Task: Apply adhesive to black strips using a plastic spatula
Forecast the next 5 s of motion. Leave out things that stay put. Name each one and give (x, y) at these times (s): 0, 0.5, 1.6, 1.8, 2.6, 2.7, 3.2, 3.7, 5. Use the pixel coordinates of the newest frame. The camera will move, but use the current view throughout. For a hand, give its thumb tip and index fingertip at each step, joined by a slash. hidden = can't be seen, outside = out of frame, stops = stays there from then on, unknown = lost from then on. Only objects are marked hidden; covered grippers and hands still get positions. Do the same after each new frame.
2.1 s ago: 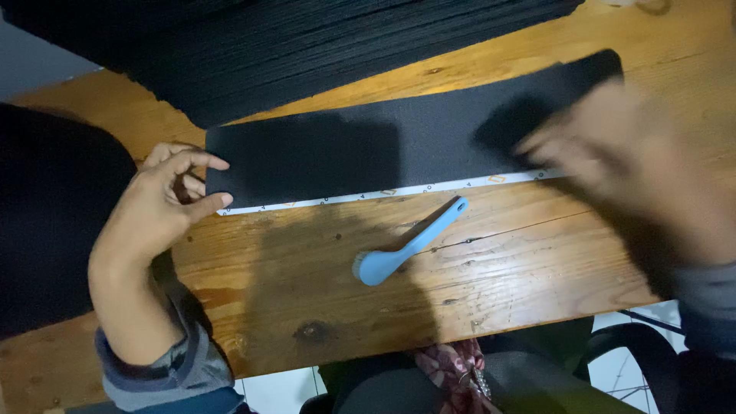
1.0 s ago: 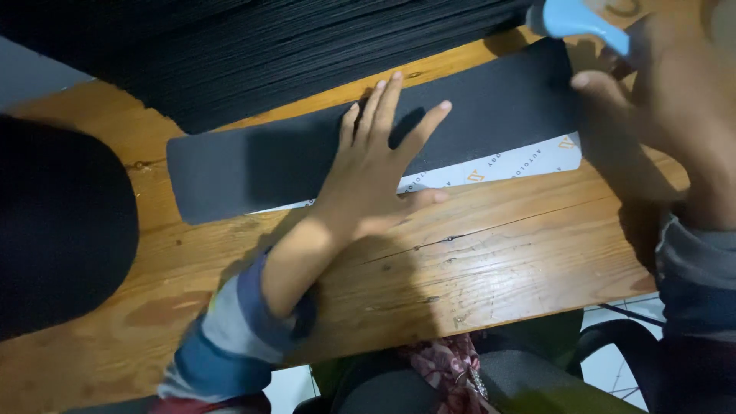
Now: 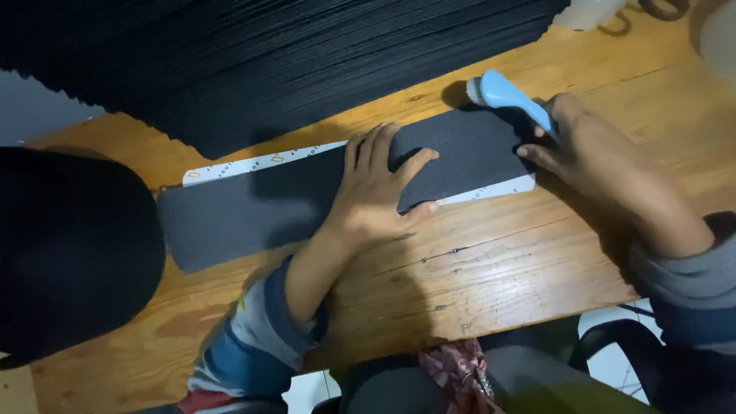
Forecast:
light blue plastic brush spatula: (529, 106) (521, 109) (531, 85) (523, 132) (516, 139) (517, 146) (545, 106) (543, 79) (557, 93)
white printed backing strip: (311, 153) (308, 155) (342, 181) stops
left hand: (434, 206)/(433, 153) (440, 207)/(435, 154) (445, 194)/(445, 137) stops
right hand: (528, 152)/(551, 134) (520, 156)/(518, 103) (548, 95)/(548, 97) (544, 141)/(516, 122) (537, 134)/(525, 131) (537, 143)/(523, 138) (570, 97)/(571, 100) (567, 71)/(553, 74) (587, 93)/(581, 81)

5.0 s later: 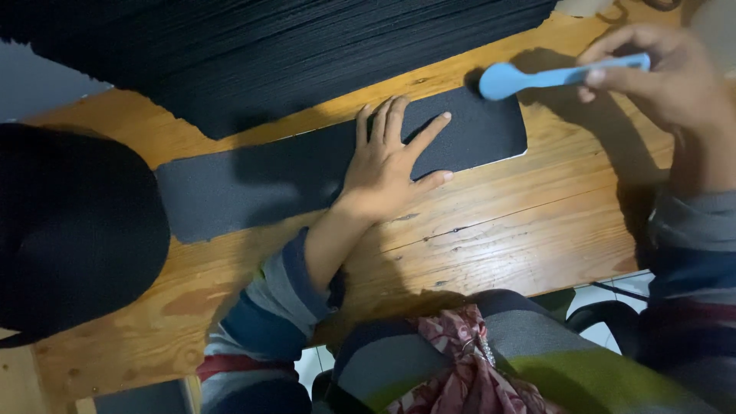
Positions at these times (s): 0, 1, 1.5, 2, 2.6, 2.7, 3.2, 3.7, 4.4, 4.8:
light blue plastic brush spatula: (558, 77) (550, 64) (564, 102) (564, 51) (561, 102) (566, 53) (561, 74) (559, 104) (564, 113) (561, 113)
right hand: (587, 77)/(582, 65) (591, 36)/(579, 47) (587, 61)/(578, 79) (605, 20)/(585, 40) (587, 61)/(576, 79) (604, 19)/(586, 42) (599, 33)/(581, 63) (583, 68)/(571, 86) (584, 74)/(570, 92) (580, 73)/(571, 93)

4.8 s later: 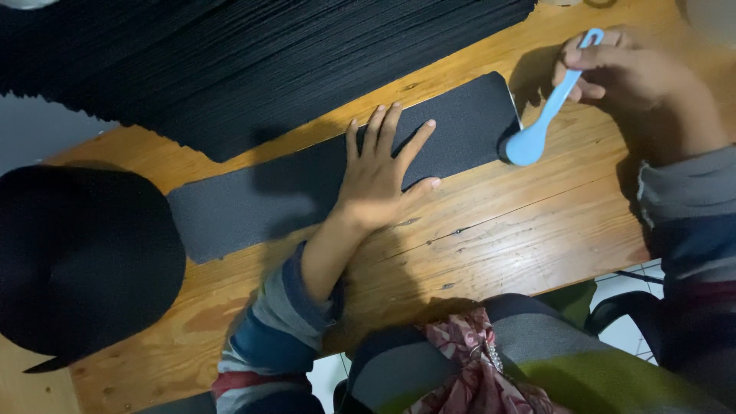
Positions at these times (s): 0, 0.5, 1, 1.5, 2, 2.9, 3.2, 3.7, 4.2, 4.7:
light blue plastic brush spatula: (552, 105) (544, 55) (549, 58) (551, 102) (548, 45) (553, 81) (544, 40) (515, 57) (536, 44) (546, 52)
right hand: (567, 63)/(560, 84) (577, 13)/(557, 39) (584, 15)/(568, 44) (565, 62)/(555, 85) (586, 4)/(564, 38) (575, 36)/(560, 63) outside/(562, 43) (542, 25)/(526, 40) (566, 15)/(563, 25) (575, 22)/(568, 35)

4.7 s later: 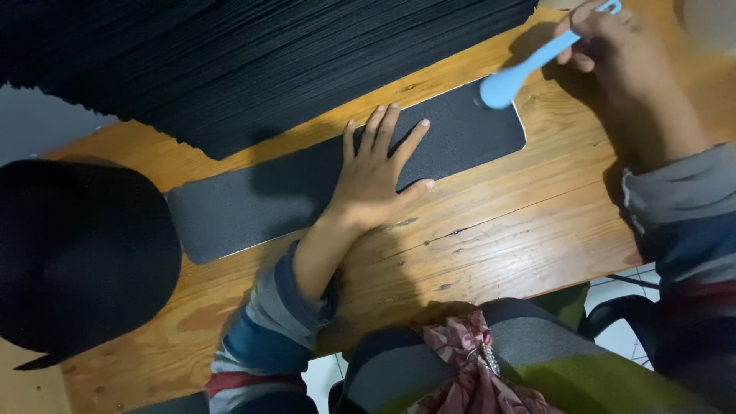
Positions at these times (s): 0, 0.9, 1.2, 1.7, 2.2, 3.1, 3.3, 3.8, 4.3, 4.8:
black fabric strip: (342, 175) (341, 174) (341, 174) (340, 174) (342, 174) (343, 173) (344, 173) (351, 171) (375, 165) (379, 160)
light blue plastic brush spatula: (544, 55) (538, 105) (543, 65) (538, 105) (541, 66) (623, 67) (619, 16) (573, 83) (603, 74) (563, 78)
right hand: (574, 25)/(566, 39) (550, 61)/(543, 83) (565, 23)/(554, 57) (548, 60)/(546, 85) (571, 20)/(552, 59) outside/(632, 26) (587, 21)/(590, 43) (503, 95)/(537, 75) (526, 84)/(561, 66) (604, 21)/(591, 68)

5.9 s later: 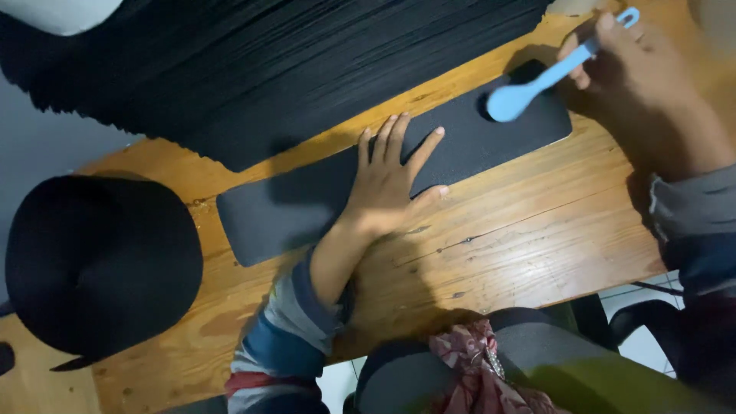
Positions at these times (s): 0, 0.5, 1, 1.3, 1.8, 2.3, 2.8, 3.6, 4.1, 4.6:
black fabric strip: (393, 170) (396, 174) (398, 169) (401, 167) (409, 165) (414, 160) (420, 154) (430, 149) (433, 148) (438, 145)
light blue plastic brush spatula: (555, 72) (523, 82) (529, 55) (537, 89) (521, 72) (510, 69) (513, 62) (513, 62) (505, 62) (483, 73)
left hand: (446, 188)/(439, 130) (441, 191)/(441, 132) (442, 188)/(438, 132) (442, 188)/(441, 133) (441, 187)/(440, 133) (437, 190)/(440, 133) (432, 190)/(435, 131) (442, 189)/(427, 128) (445, 187)/(428, 127) (458, 181)/(424, 107)
right hand: (595, 11)/(560, 70) (550, 55)/(533, 71) (562, 39)/(544, 46) (564, 58)/(542, 80) (552, 45)/(534, 65) (549, 40)/(534, 62) (550, 35)/(531, 55) (550, 39)/(539, 61) (540, 41)/(523, 51) (507, 41)/(497, 61)

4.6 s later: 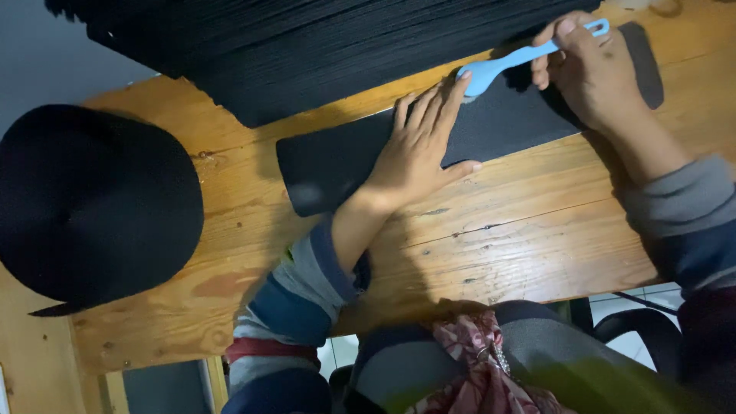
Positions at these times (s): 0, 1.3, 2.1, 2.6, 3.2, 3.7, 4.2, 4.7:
black fabric strip: (469, 124) (470, 122) (477, 121) (499, 118) (503, 117) (499, 115) (499, 120) (490, 120)
light blue plastic brush spatula: (527, 54) (527, 53) (500, 71) (500, 74) (463, 126) (465, 87) (461, 96) (467, 87)
white printed backing strip: hidden hidden (473, 122) (490, 121) (488, 122) (487, 121) (395, 187) (482, 123)
left hand: (482, 165)/(465, 80) (408, 184)/(392, 116) (409, 183)/(394, 116) (432, 182)/(413, 113) (434, 188)/(399, 97) (381, 175)/(359, 114) (318, 165)/(293, 116) (325, 184)/(311, 135)
right hand: (560, 21)/(543, 44) (566, 25)/(540, 43) (534, 51)/(516, 63) (532, 44)/(516, 64) (476, 94)/(469, 116) (490, 57)/(476, 73) (486, 64)/(474, 85) (490, 56)/(479, 75)

